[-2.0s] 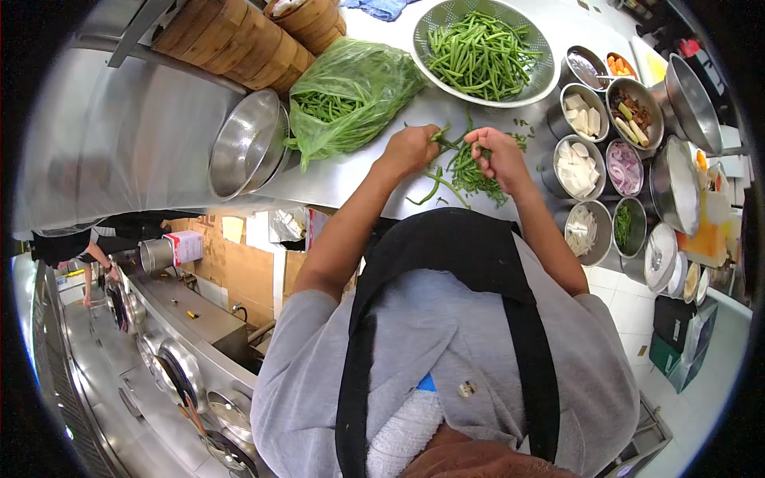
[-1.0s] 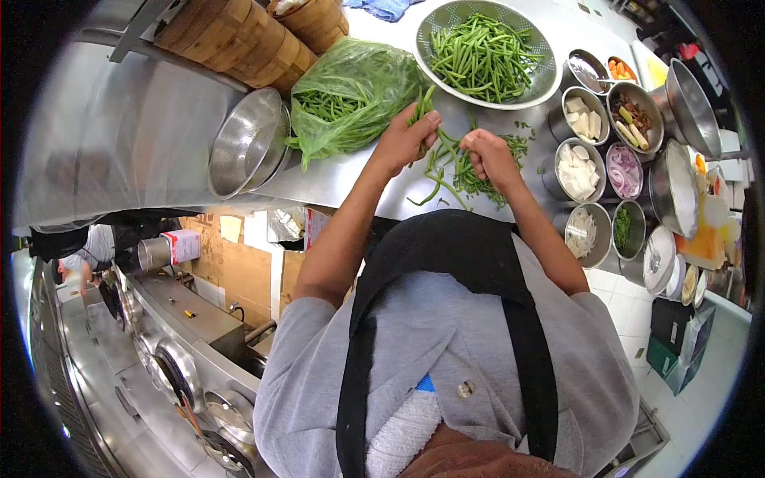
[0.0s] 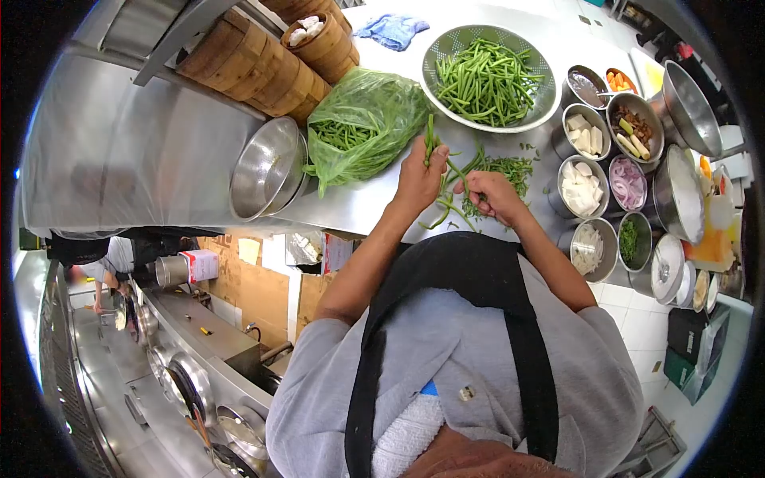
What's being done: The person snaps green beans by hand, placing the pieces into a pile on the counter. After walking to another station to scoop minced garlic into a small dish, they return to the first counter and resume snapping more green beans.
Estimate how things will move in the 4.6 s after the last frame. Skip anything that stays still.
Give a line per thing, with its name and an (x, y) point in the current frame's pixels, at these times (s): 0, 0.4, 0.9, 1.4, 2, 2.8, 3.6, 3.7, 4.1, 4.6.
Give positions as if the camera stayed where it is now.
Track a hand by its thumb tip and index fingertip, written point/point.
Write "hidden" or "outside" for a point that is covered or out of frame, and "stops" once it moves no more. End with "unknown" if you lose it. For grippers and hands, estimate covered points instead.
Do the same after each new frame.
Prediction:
bunch of green beans: (429, 141) (410, 132) (453, 203) (452, 187) (443, 158) (468, 145) (450, 151) (451, 153) (458, 156) (462, 167)
left hand: (445, 149)/(440, 152) (428, 140)/(430, 145) (453, 214)/(453, 202) (456, 196)/(443, 189) (465, 166)/(461, 169) (481, 151)/(467, 150) (455, 155)/(457, 151) (453, 149)/(454, 145) (461, 157)/(463, 150) (460, 174)/(458, 167)
right hand: (471, 184)/(461, 191) (496, 162)/(490, 169) (486, 184)/(482, 189) (483, 187)/(483, 190) (477, 180)/(474, 184) (512, 166)/(504, 172) (496, 165)/(490, 166) (482, 174)/(475, 175) (477, 172)/(478, 172) (502, 156)/(497, 162)

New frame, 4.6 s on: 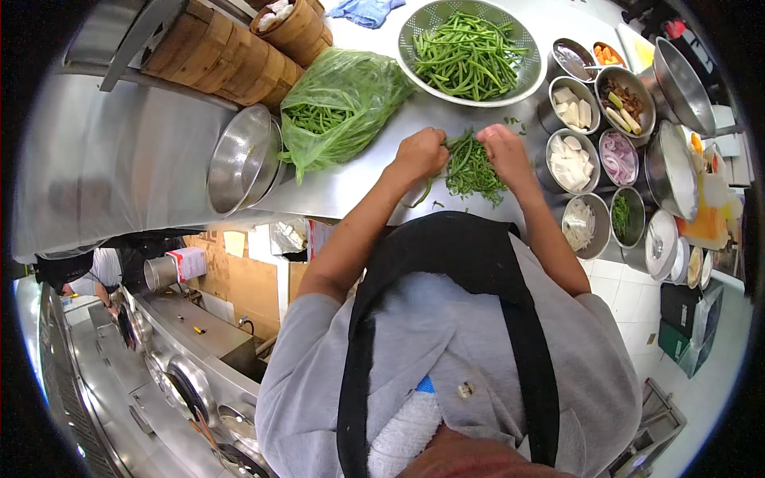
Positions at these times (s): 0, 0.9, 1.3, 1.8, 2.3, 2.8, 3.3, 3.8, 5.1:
bunch of green beans: (445, 143) (431, 164) (425, 145) (413, 119) (461, 152) (453, 147) (438, 128) (430, 125) (426, 127)
left hand: (443, 151)/(440, 144) (430, 175)/(425, 170) (437, 157)/(426, 150) (427, 132)/(432, 128) (467, 160)/(461, 157) (457, 159)/(453, 160) (451, 135)/(450, 141) (447, 137)/(440, 137) (441, 128)/(433, 136)
right hand: (487, 131)/(481, 137) (462, 166)/(461, 167) (467, 146)/(462, 142) (486, 126)/(482, 135) (490, 145)/(481, 137) (478, 152)/(475, 151) (470, 162)/(463, 162) (509, 133)/(500, 134) (464, 156)/(459, 164)

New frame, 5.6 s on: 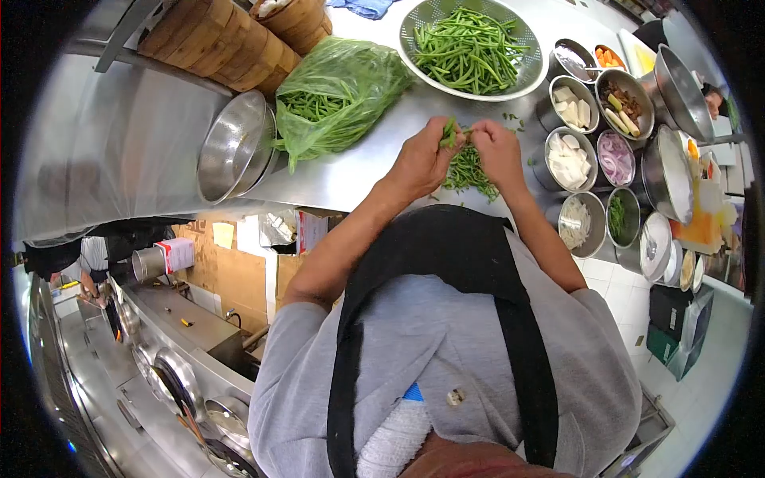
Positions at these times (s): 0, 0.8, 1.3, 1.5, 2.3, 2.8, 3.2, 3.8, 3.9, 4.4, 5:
bunch of green beans: (451, 134) (450, 145) (434, 142) (422, 134) (382, 156) (419, 170) (416, 165) (420, 168) (420, 164) (400, 141) (433, 150)
left hand: (454, 131)/(448, 129) (448, 154)/(447, 152) (436, 161)/(425, 153) (429, 147)/(419, 139) (395, 163)/(388, 162) (426, 185)/(414, 176) (423, 176)/(413, 174) (421, 177)/(417, 170) (421, 176)/(416, 168) (411, 148)/(406, 136) (436, 160)/(435, 142)
right hand: (474, 135)/(470, 136) (469, 141)/(467, 141) (465, 146)/(464, 145) (469, 124)/(467, 119) (477, 123)/(473, 139) (441, 164)/(426, 151) (442, 166)/(439, 165) (439, 172)/(448, 175) (442, 161)/(447, 166) (439, 166)/(437, 163) (444, 143)/(438, 143)

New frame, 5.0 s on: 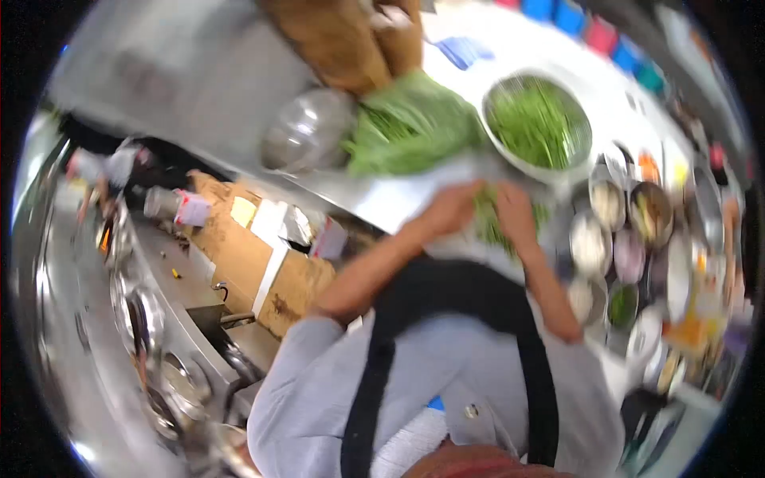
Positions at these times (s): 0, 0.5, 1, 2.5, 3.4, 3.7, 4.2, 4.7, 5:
bunch of green beans: (483, 198) (462, 201) (460, 199) (300, 363) (178, 378) (123, 459) (223, 385) (300, 340) (400, 251)
left hand: (484, 207)/(488, 192) (466, 212)/(458, 208) (460, 215)/(457, 209) (306, 381)/(310, 384) (176, 379)/(185, 379) (118, 455)/(117, 448) (230, 396)/(229, 384) (314, 348)/(316, 352) (412, 261)/(412, 262)
right hand: (494, 196)/(488, 195) (500, 187)/(496, 205) (503, 194)/(501, 207) (320, 361)/(324, 361) (313, 385)/(319, 402) (304, 383)/(313, 399) (285, 382)/(291, 390) (348, 353)/(342, 355) (443, 278)/(429, 287)

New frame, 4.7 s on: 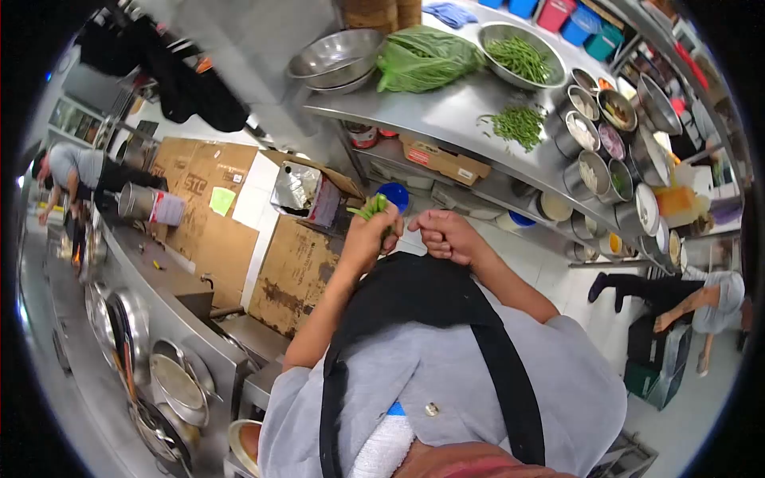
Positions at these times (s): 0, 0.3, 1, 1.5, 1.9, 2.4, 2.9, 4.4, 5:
bunch of green beans: (372, 208) (452, 123) (494, 106) (494, 96) (505, 101) (495, 70) (531, 51) hidden hidden
left hand: (391, 211)/(391, 220) (465, 129)/(463, 133) (493, 111)/(490, 109) (500, 101)/(498, 98) (507, 101)/(509, 88) (509, 73)/(506, 78) (541, 54)/(538, 55) (456, 42)/(455, 31) (446, 51)/(441, 41)
right hand: (423, 219)/(414, 229) (492, 142)/(479, 155) (516, 107)/(512, 114) (511, 106)/(506, 111) (515, 102)/(513, 104) (519, 91)/(511, 97) (525, 102)/(521, 106) (533, 105)/(531, 96) (530, 100)/(526, 95)

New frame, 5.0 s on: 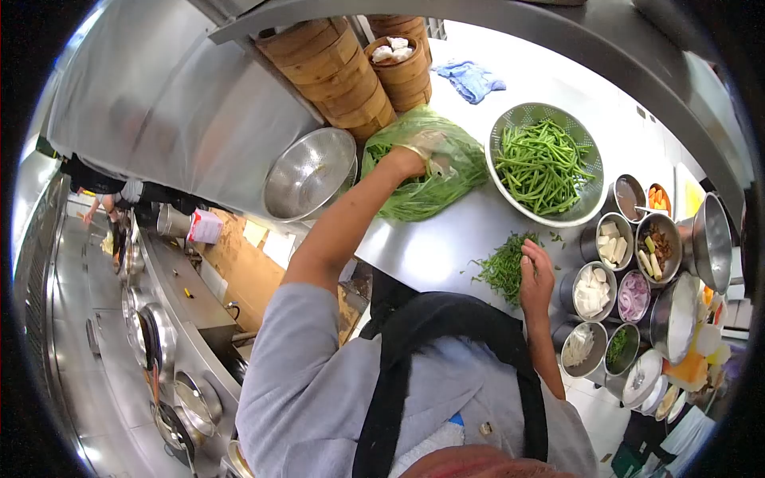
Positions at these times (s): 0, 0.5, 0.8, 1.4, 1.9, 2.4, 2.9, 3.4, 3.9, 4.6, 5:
handful of whole green beans: hidden hidden (400, 175) (485, 240) stops
long green bean: hidden hidden hidden (503, 249) (511, 248) (508, 253) (488, 234) (500, 252) (497, 246) (485, 238) (476, 236)
left hand: (443, 163)/(441, 142) (411, 166)/(417, 157) (393, 175)/(401, 161) (477, 259)/(495, 243) (501, 251)/(502, 244) (494, 254)/(498, 250) (495, 235)/(496, 230) (492, 256)/(493, 249) (493, 255)/(489, 245) (492, 246)/(486, 243) (473, 242)/(478, 234)
right hand: (528, 260)/(526, 249) (524, 265)/(522, 256) (519, 261)/(517, 252) (524, 270)/(521, 261) (524, 254)/(524, 245) (523, 258)/(519, 254) (506, 262)/(504, 258) (526, 258)/(528, 244) (510, 264)/(507, 260) (506, 261)/(501, 259) (511, 256)/(510, 242)

